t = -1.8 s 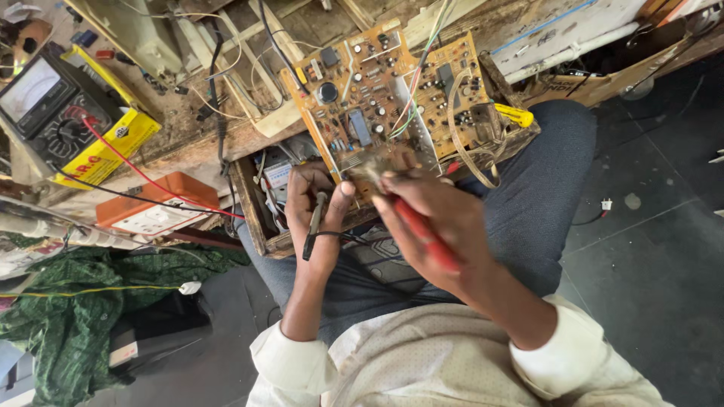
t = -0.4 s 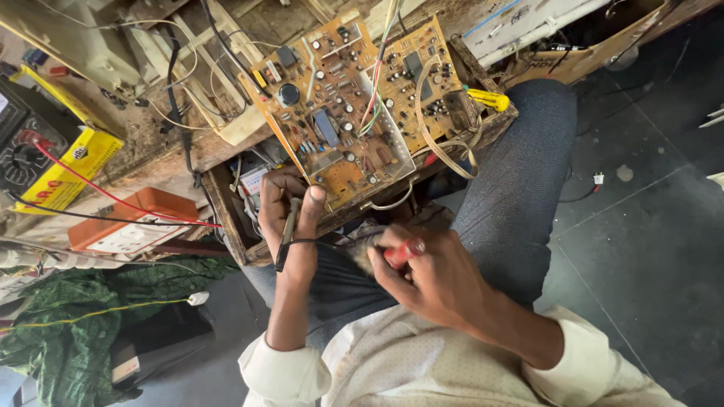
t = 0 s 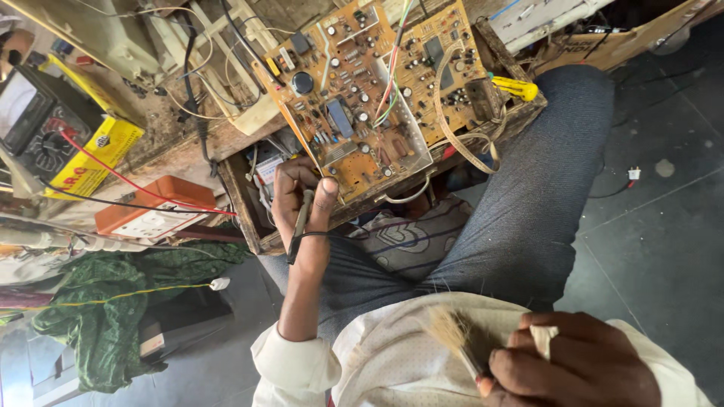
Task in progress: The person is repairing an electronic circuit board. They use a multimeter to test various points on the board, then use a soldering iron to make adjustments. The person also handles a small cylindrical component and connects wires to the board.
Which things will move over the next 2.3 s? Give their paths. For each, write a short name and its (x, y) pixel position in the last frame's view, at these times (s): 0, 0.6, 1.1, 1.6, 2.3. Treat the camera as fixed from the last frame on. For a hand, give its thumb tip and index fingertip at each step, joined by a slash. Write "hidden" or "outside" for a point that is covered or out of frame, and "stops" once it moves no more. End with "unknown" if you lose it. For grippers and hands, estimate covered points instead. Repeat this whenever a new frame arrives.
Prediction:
red-handled paintbrush: (475, 367) (475, 378) (534, 234) (499, 186) (473, 209)
right hand: (472, 379)/(495, 382) (505, 370)/(522, 363) (497, 218)/(509, 223) (430, 170)/(450, 188) (400, 186)/(423, 195)

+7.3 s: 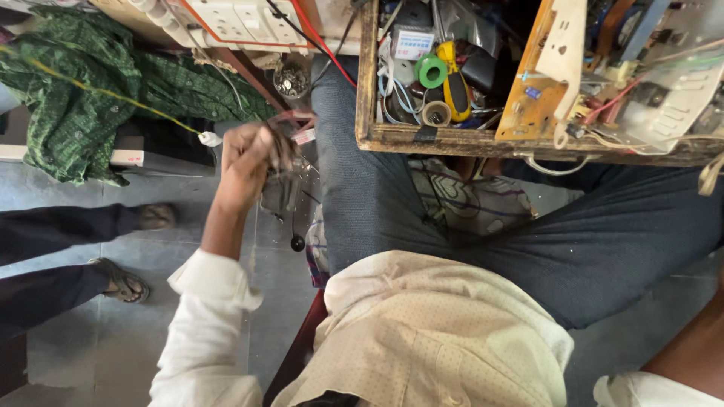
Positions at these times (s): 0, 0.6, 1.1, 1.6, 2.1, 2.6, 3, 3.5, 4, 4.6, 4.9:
circuit board: (617, 68) (617, 68) (617, 68) (617, 68) (617, 68) (617, 68) (617, 68) (617, 68) (617, 68) (606, 70) (604, 51)
black flyback transformer with wires: (277, 158) (525, 307) (568, 294) (592, 324) (591, 302) (574, 284) (616, 329) (673, 387) (662, 275) (654, 199) (668, 161)
left hand: (265, 136)/(272, 161) (556, 323)/(567, 319) (549, 282)/(569, 263) (444, 193)/(442, 190) (513, 230)/(520, 189) (513, 217)/(518, 230) (484, 194)/(507, 219) (514, 239)/(494, 217) (513, 245)/(514, 228) (501, 169)/(505, 130) (521, 165)/(531, 124)
right hand: (703, 235)/(718, 221) (527, 344)/(538, 285) (564, 312)/(562, 258) (644, 325)/(562, 306) (632, 313)/(555, 269) (622, 294)/(544, 255) (692, 373)/(602, 292) (722, 394)/(698, 333) (692, 337)/(689, 259) (696, 216)/(694, 171) (712, 157)/(721, 125)

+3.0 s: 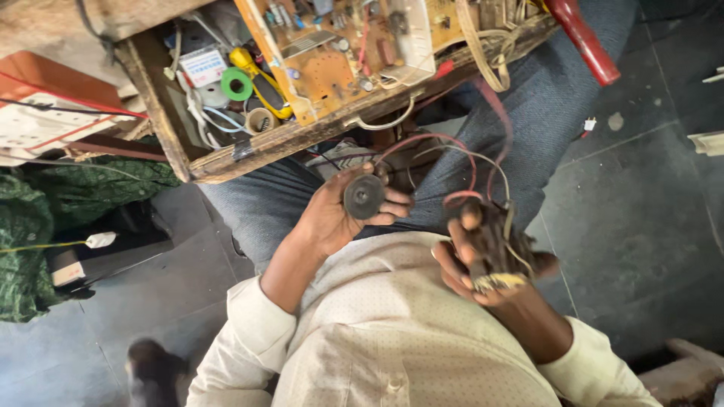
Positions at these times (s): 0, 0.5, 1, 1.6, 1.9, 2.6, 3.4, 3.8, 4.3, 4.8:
circuit board: (356, 45) (356, 45) (356, 45) (329, 15) outside outside outside outside outside outside
black flyback transformer with wires: (496, 246) (544, 284) (479, 190) (413, 128) (389, 90) (363, 29) (621, 65) (427, 32) (360, 7) (346, 10)
left hand: (355, 164)/(386, 179) (397, 196)/(379, 180) (387, 205)/(381, 188) (310, 145)/(292, 106) (307, 138)/(301, 94) (261, 62)/(272, 24) (270, 93)/(265, 32) (325, 127)/(313, 60) (334, 119)/(318, 43) (336, 110)/(312, 58)
right hand: (558, 262)/(463, 220) (563, 278)/(516, 233) (511, 240)/(501, 164) (426, 136)/(442, 85) (388, 78)/(420, 36) outside (721, 45)/(654, 57) outside outside outside

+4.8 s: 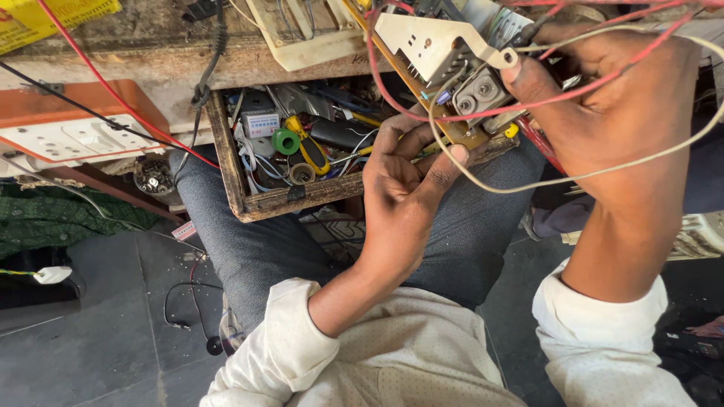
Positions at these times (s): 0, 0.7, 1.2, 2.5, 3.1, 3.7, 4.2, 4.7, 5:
circuit board: (441, 62) (444, 72) (437, 78) (427, 78) (446, 69) (464, 59) (475, 75) (521, 45) (508, 29)
black flyback transformer with wires: (486, 96) (477, 112) (450, 141) (436, 141) (456, 119) (471, 93) (453, 83) (477, 32) outside
left hand: (459, 154)/(438, 120) (455, 167)/(438, 124) (424, 173)/(412, 134) (403, 164)/(397, 131) (427, 150)/(415, 129) (427, 138)/(402, 104) (402, 148)/(388, 97) (400, 93)/outside (402, 68)/outside
right hand: (515, 77)/(534, 55) (490, 100)/(510, 73) (459, 144)/(473, 118) (428, 174)/(475, 124) (463, 144)/(500, 95) (507, 124)/(587, 65) (557, 94)/(626, 33) (597, 57)/outside (600, 39)/outside

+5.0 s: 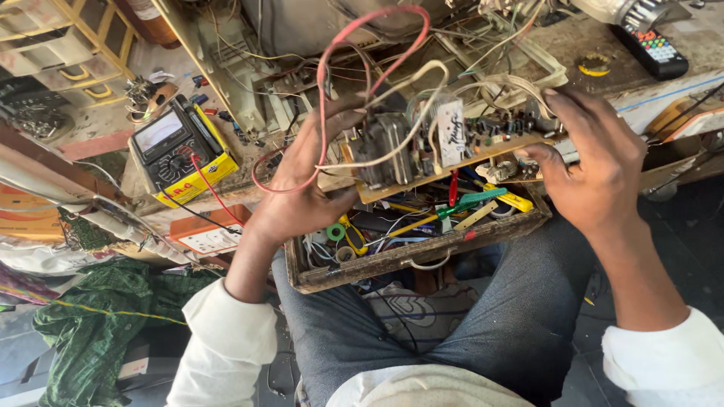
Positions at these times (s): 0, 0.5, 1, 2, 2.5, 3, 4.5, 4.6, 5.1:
circuit board: (441, 153) (436, 156) (431, 193) (427, 196) (424, 189) (411, 185) stops
black flyback transformer with wires: (387, 149) (369, 114) (395, 144) (406, 118) hidden hidden hidden hidden (395, 123)
red multimeter probe: hidden hidden hidden hidden hidden hidden (471, 320) (506, 302) outside
left hand: (356, 191)/(361, 117) (337, 176)/(320, 49) (360, 193)/(376, 76) (373, 156)/(387, 92) (376, 153)/(376, 95) (233, 244)/(244, 247) (221, 348)/(243, 362) (217, 343)/(241, 360) (398, 336)/(419, 300)
right hand: (526, 144)/(552, 93) (537, 150)/(565, 113) (519, 192)/(539, 156) (516, 184)/(531, 158) (534, 200)/(551, 169) unknown

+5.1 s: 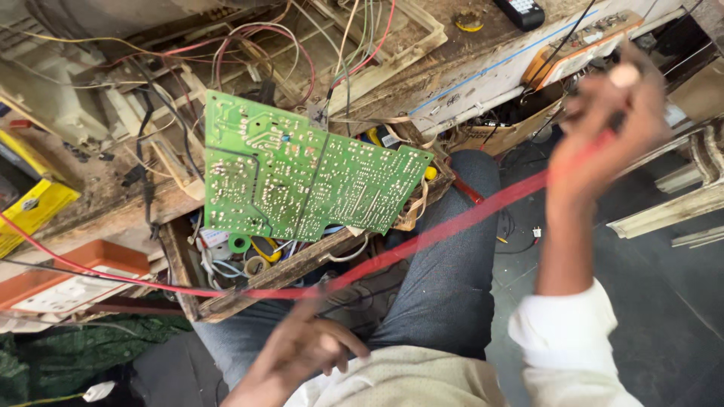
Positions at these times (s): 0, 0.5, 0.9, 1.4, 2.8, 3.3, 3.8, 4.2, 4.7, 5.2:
black multimeter probe: (317, 328) (362, 287) (359, 290) (314, 284) (279, 317) (273, 319) (274, 319) (272, 319) stops
red multimeter probe: (605, 133) (464, 30) (472, 31) (481, 155) (354, 258) (329, 170) (323, 163) (321, 163) (290, 162) (291, 162)
round yellow flux tin: (467, 21) (467, 21) (452, 76) (419, 189) (290, 261) (281, 262) (280, 263) (279, 264) (276, 264) (271, 264)
left hand: (321, 350)/(337, 296) (335, 287)/(364, 279) (350, 305)/(367, 303) (335, 275)/(359, 269) (248, 268)/(292, 230) (242, 272)/(281, 236) (240, 272)/(280, 235) (237, 273)/(279, 235) (234, 275)/(276, 235) (231, 275)/(271, 235)
right hand: (615, 83)/(609, 63) (454, 28)/(461, 6) (452, 21)/outside (420, 202)/(448, 141) (337, 254)/(334, 239) (323, 175)/(320, 159) (312, 167)/(307, 150) (310, 168)/(302, 149) (294, 169)/(266, 161) (297, 168)/(265, 165)

